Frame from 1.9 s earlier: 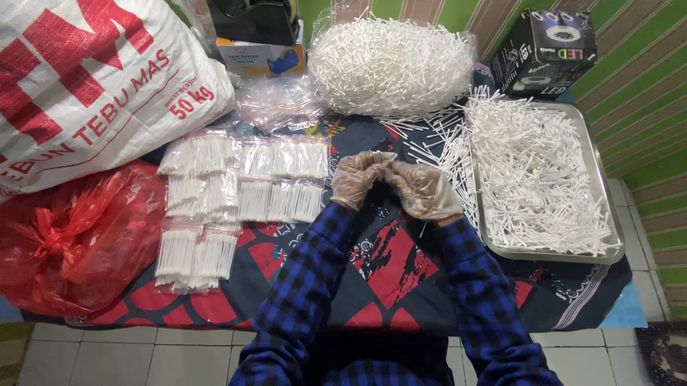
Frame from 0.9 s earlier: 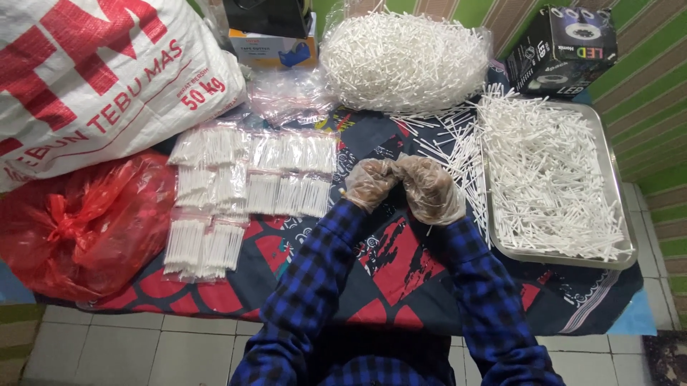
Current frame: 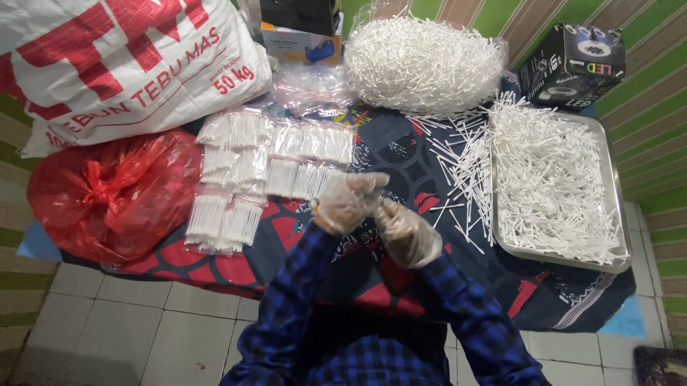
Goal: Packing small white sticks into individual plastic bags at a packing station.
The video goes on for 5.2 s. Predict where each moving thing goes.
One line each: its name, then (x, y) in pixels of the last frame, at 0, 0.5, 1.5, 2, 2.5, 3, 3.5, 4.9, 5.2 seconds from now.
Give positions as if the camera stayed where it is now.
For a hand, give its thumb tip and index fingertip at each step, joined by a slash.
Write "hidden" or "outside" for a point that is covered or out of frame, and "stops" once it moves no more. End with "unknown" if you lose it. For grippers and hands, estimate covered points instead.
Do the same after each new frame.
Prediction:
left hand: (374, 192)/(385, 177) (366, 216)/(367, 218) (364, 228)/(369, 227) (368, 222)/(368, 218) (409, 190)/(411, 196) (415, 192)/(415, 189) (426, 165)/(422, 166) (433, 161)/(426, 154) (428, 154)/(422, 148)
right hand: (376, 207)/(366, 199) (359, 233)/(363, 221) (372, 232)/(372, 217) (432, 205)/(435, 193) (457, 171)/(460, 177) (470, 168)/(474, 176) (461, 154)/(465, 155) (417, 172)/(418, 171) (421, 176)/(419, 169)

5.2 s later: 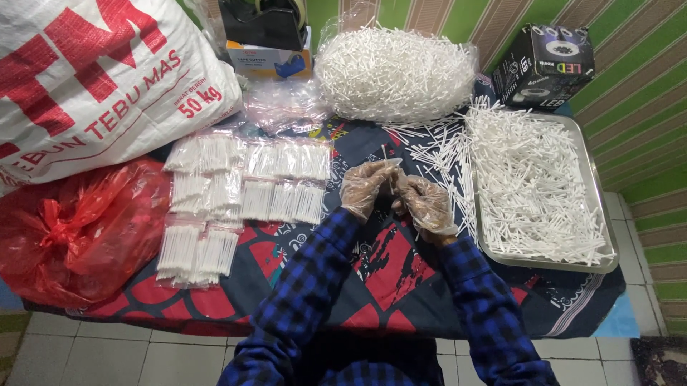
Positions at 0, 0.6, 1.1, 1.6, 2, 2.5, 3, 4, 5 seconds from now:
left hand: (403, 167)/(398, 161) (393, 164)/(390, 161) (396, 167)/(390, 162) (400, 186)/(397, 184) (410, 188)/(407, 185) (417, 190)/(417, 186) (411, 189)/(413, 183) (408, 183)/(407, 176) (407, 187)/(410, 182)
right hand: (398, 190)/(396, 183) (398, 184)/(397, 185) (400, 183)/(398, 184) (415, 178)/(414, 178) (417, 182)/(415, 177) (425, 173)/(426, 163) (413, 176)/(418, 166) (422, 185)/(423, 179) (418, 178)/(414, 167)

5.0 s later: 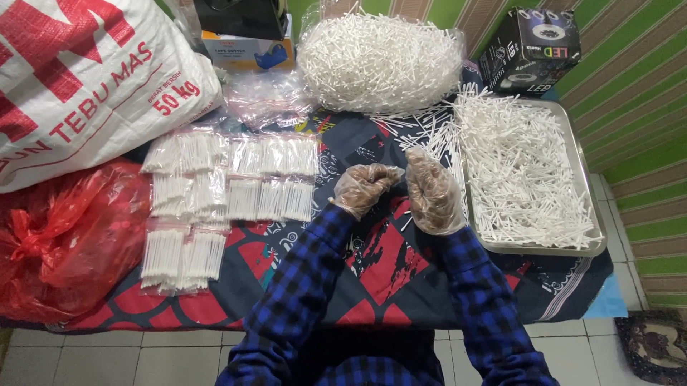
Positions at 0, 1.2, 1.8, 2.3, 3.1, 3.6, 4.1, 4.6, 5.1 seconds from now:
second small bunch of white cotton swabs: hidden (373, 197) (352, 235) (352, 235) hidden hidden hidden hidden hidden
left hand: (397, 179)/(401, 173) (364, 195)/(359, 166) (346, 256)/(343, 234) (345, 257)/(342, 239) (368, 203)/(368, 195) (383, 180)/(388, 174) (384, 170)/(380, 164) (379, 161)/(378, 158) (379, 162)/(380, 163)
right hand: (409, 170)/(404, 159) (375, 214)/(378, 203) (354, 246)/(348, 237) (352, 249)/(357, 240) (425, 165)/(428, 166) (417, 168)/(421, 160) (455, 149)/(424, 143) (387, 161)/(384, 158) (403, 153)/(406, 153)

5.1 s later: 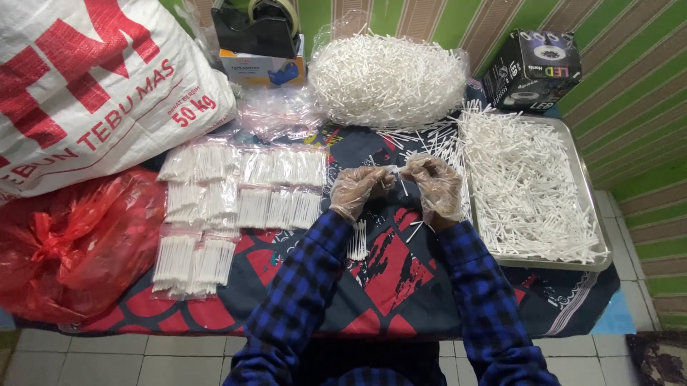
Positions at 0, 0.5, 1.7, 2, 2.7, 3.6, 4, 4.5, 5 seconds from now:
third small bunch of white cotton swabs: (401, 182) (367, 163) (372, 169) (370, 169) hidden (370, 169) stops
left hand: (388, 170)/(389, 171) (381, 162)/(378, 160) (382, 173)/(378, 172) (382, 173)/(381, 171) (391, 182)/(392, 177) (381, 172)/(379, 165) (370, 168)/(369, 163) stops
right hand: (411, 161)/(415, 161) (385, 175)/(386, 172) (401, 192)/(407, 186) (394, 182)/(400, 178) (397, 174)/(405, 156) (402, 184)/(396, 172) (402, 178)/(399, 171) (402, 179)/(403, 181) (411, 183)/(413, 193)

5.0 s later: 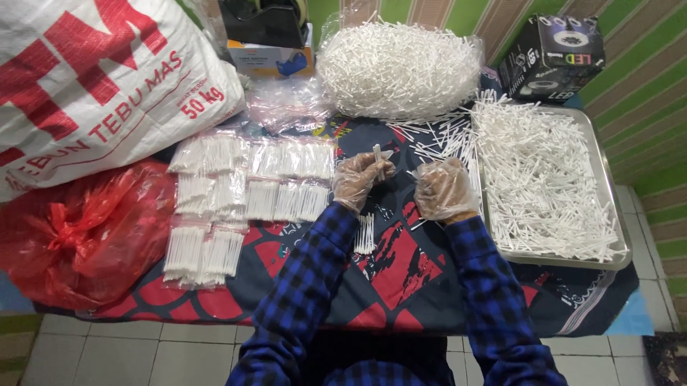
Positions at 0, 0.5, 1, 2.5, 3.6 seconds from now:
third small bunch of white cotton swabs: (379, 160) (380, 160) (384, 164) (395, 169) hidden
left hand: (386, 160)/(385, 154) (388, 161)/(386, 156) (395, 165)/(394, 160) (395, 174)/(398, 167) (411, 180)/(405, 164)
right hand: (423, 175)/(425, 185) (424, 158)/(425, 157) (425, 153)/(431, 149) (406, 165)/(409, 142) (403, 178)/(404, 172)

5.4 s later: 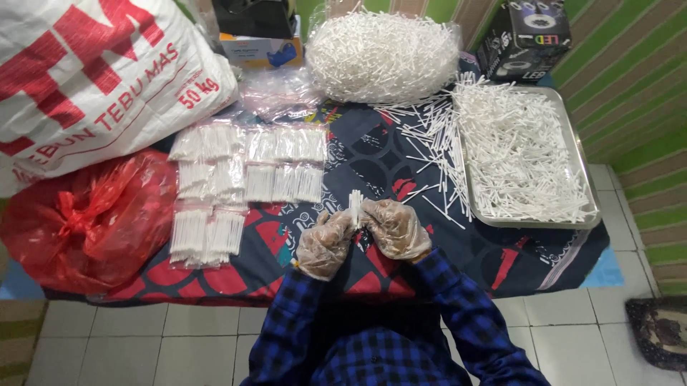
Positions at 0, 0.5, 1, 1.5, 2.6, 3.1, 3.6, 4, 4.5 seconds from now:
left hand: (334, 221)/(342, 219) (353, 224)/(352, 210) (373, 205)/(377, 197) (379, 156)/(382, 155) (386, 144)/(379, 145) (389, 142)/(388, 136) (391, 144)/(390, 141) (394, 153)/(394, 148) (404, 168)/(406, 165)
right hand: (369, 216)/(364, 205) (437, 172)/(444, 172) (429, 152)/(436, 145) (425, 145)/(430, 139) (437, 147)/(440, 143) (413, 142)/(414, 138) (379, 156)/(382, 150) (393, 145)/(398, 134) (387, 155)/(390, 146)

